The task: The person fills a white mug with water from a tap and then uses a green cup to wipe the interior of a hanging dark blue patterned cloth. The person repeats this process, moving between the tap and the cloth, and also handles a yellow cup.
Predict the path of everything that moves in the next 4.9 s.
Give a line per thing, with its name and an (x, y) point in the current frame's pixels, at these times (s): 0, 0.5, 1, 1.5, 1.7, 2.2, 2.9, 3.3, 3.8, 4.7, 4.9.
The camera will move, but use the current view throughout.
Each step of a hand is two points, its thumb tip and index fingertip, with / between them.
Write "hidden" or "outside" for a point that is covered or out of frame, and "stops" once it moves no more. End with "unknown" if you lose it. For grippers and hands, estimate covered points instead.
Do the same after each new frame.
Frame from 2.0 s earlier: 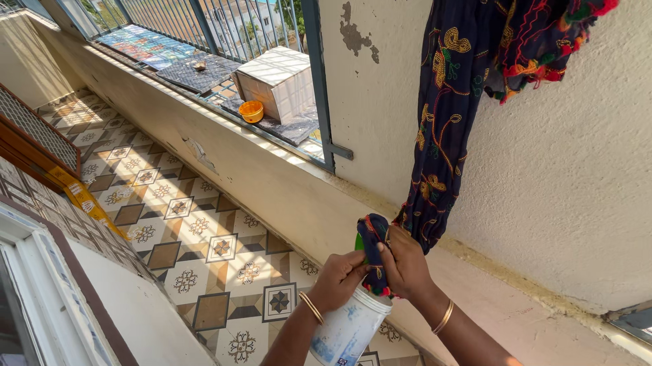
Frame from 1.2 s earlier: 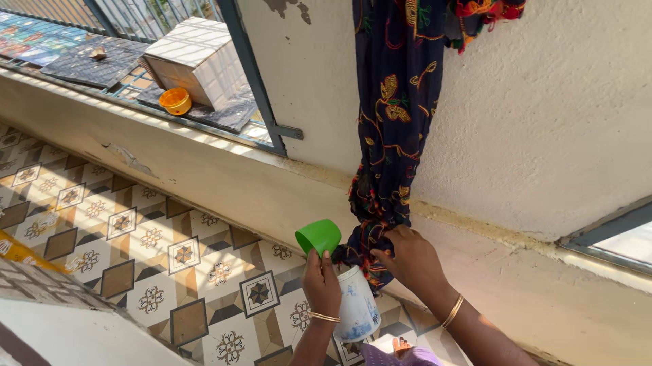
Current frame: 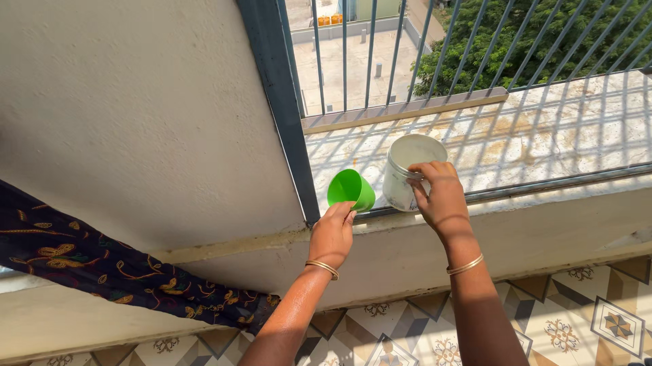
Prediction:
green plastic cup: (350, 191) (328, 230) (144, 340) (74, 360) outside outside (61, 350) (64, 354) (82, 346) (83, 324) (85, 328)
dark blue embroidered cloth: (87, 259) (87, 259) (70, 206) (21, 234) outside outside outside outside outside outside outside
left hand: (353, 212)/(353, 202) (323, 253)/(325, 245) (140, 361)/(142, 357) outside/(78, 357) outside/(66, 354) outside/(20, 362) outside/(37, 344) outside/(56, 340) (46, 336)/(81, 322) (58, 329)/(83, 314) (53, 331)/(86, 316)
right hand: (412, 184)/(412, 171) (369, 190)/(377, 178) (201, 315)/(215, 281) (130, 315)/(138, 305) outside outside (80, 300)/(84, 319) (123, 286)/(109, 301) (83, 357)/(75, 355) (102, 328)/(104, 329) (96, 345)/(96, 342)

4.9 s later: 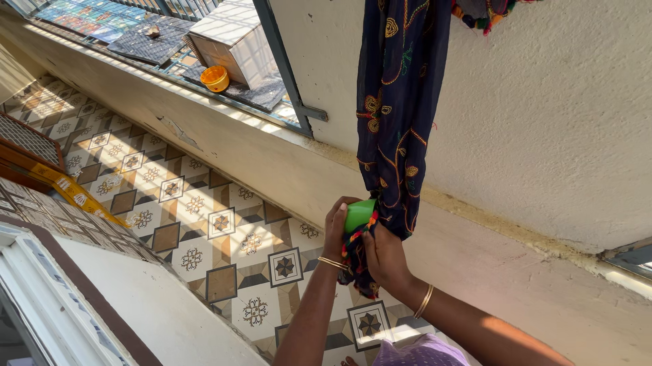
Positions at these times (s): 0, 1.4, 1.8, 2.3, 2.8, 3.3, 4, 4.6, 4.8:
green plastic cup: (360, 215) (359, 227) (344, 244) (384, 238) (362, 223) (358, 220) (352, 216) (356, 221) (358, 223)
dark blue embroidered cloth: (399, 107) (390, 127) (406, 113) (388, 123) (386, 105) (397, 108) (389, 102) (418, 104) (388, 99)
left hand: (344, 203)/(360, 204) (335, 219)/(352, 211) (331, 223)/(353, 218) (364, 227)/(372, 222) (349, 232)/(356, 228) (356, 233)/(361, 226) (341, 232)/(344, 221) (358, 240)/(363, 227) (342, 231)/(343, 217)
right hand: (365, 235)/(363, 232) (369, 233)/(367, 213) (367, 267)/(366, 229) (402, 204)/(388, 221) (431, 194)/(405, 191) (349, 217)/(356, 204) (383, 202)/(373, 199) (353, 213)/(357, 205) (350, 240)/(349, 221)

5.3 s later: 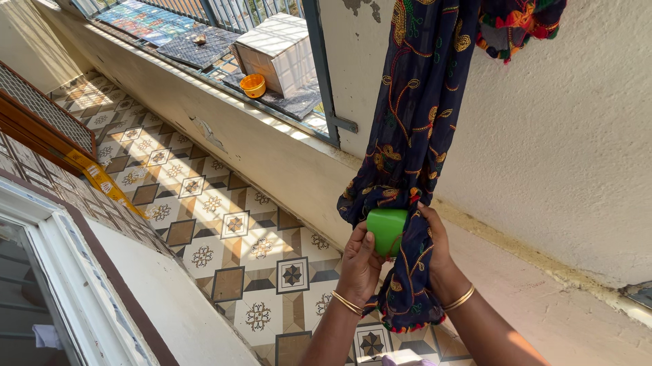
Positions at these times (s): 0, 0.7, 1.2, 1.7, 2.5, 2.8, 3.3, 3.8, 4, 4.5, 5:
green plastic cup: (386, 230) hidden hidden (370, 228) (377, 231) (390, 237) (378, 240) (399, 248) (442, 265) outside outside
dark blue embroidered cloth: (418, 117) (451, 113) (427, 117) (412, 119) (423, 114) (440, 120) (425, 122) (426, 131) stops
left hand: (372, 234)/(380, 224) (380, 236)/(380, 231) (368, 233)/(372, 220) (358, 231)/(366, 221) (375, 231)/(377, 222) (385, 238)/(391, 228) (364, 237)/(370, 225) (372, 233)/(385, 230) (418, 246)/(431, 248) (609, 351)/(623, 335) (566, 305)/(564, 286)
right hand: (422, 209)/(407, 209) (382, 234)/(383, 217) (377, 217)/(381, 214) (405, 202)/(390, 202) (384, 225)/(390, 212) (394, 212)/(388, 205) (390, 228)/(392, 216) (417, 244)/(412, 226) (470, 265)/(458, 256) outside outside

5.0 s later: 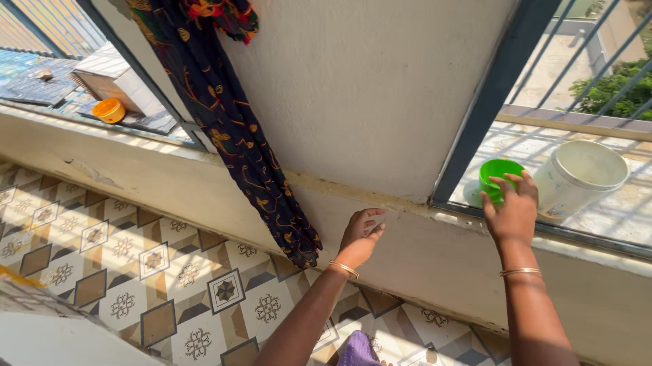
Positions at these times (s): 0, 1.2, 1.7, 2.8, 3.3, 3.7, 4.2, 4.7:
small orange-yellow cup: (109, 110) (109, 110) (109, 110) (156, 170) (263, 252) (379, 294) (511, 355) outside
left hand: (383, 225)/(381, 211) (96, 211)/(98, 206) (73, 191)/(74, 188) (144, 177)/(158, 174) (256, 235)/(269, 243) (374, 270)/(383, 283) (516, 329)/(512, 343) outside
right hand: (488, 194)/(494, 183) (145, 188)/(158, 184) (122, 122)/(130, 129) (179, 172)/(182, 177) (242, 264)/(281, 234) (364, 319)/(404, 294) outside outside

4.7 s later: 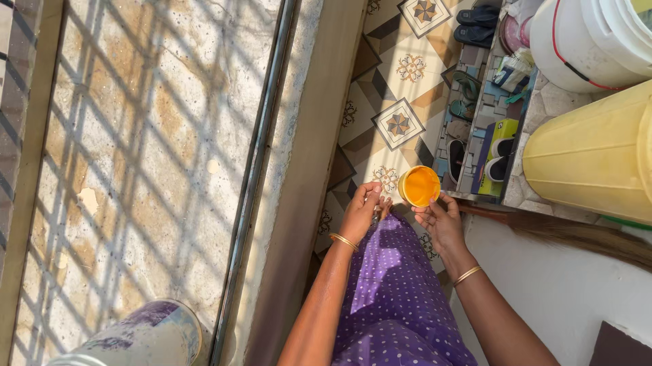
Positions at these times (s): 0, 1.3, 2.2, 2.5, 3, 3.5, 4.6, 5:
small orange-yellow cup: (420, 186) (512, 91) hidden hidden hidden hidden hidden hidden
left hand: (378, 190)/(382, 189) (425, 109)/(426, 107) (611, 161)/(612, 177) (593, 152)/(595, 166) (439, 208)/(411, 185) outside outside outside
right hand: (433, 199)/(436, 194) (503, 103)/(502, 107) outside (590, 227)/(574, 217) (450, 130)/(440, 100) outside outside outside

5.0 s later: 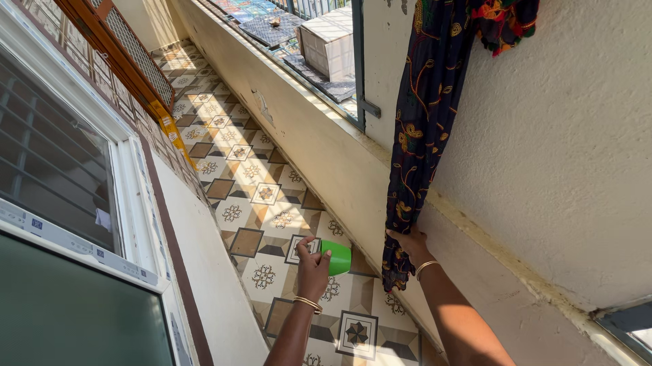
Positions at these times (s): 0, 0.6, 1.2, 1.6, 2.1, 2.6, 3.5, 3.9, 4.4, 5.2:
green plastic cup: (335, 258) hidden hidden hidden (413, 233) (416, 252) (406, 231) (382, 224) (407, 241) hidden
dark blue embroidered cloth: (423, 117) (397, 134) (458, 129) (414, 104) (422, 123) (442, 126) (449, 125) (431, 115) (438, 118) (437, 117)
left hand: (327, 250)/(321, 241) (388, 223)/(385, 232) (382, 230)/(383, 207) (382, 217)/(372, 196) (389, 228)/(401, 216) (390, 237)/(405, 211) (399, 208)/(399, 216) (375, 194)/(390, 214) (400, 214)/(410, 232) (415, 241)/(421, 240)
right hand: (387, 230)/(407, 219) (400, 236)/(416, 201) (389, 247)/(393, 227) (386, 226)/(391, 211) (444, 218)/(425, 216) (434, 211)/(417, 223) (397, 262)/(395, 237) (417, 260)/(410, 240) (405, 258)/(413, 247) (425, 239)/(427, 225)

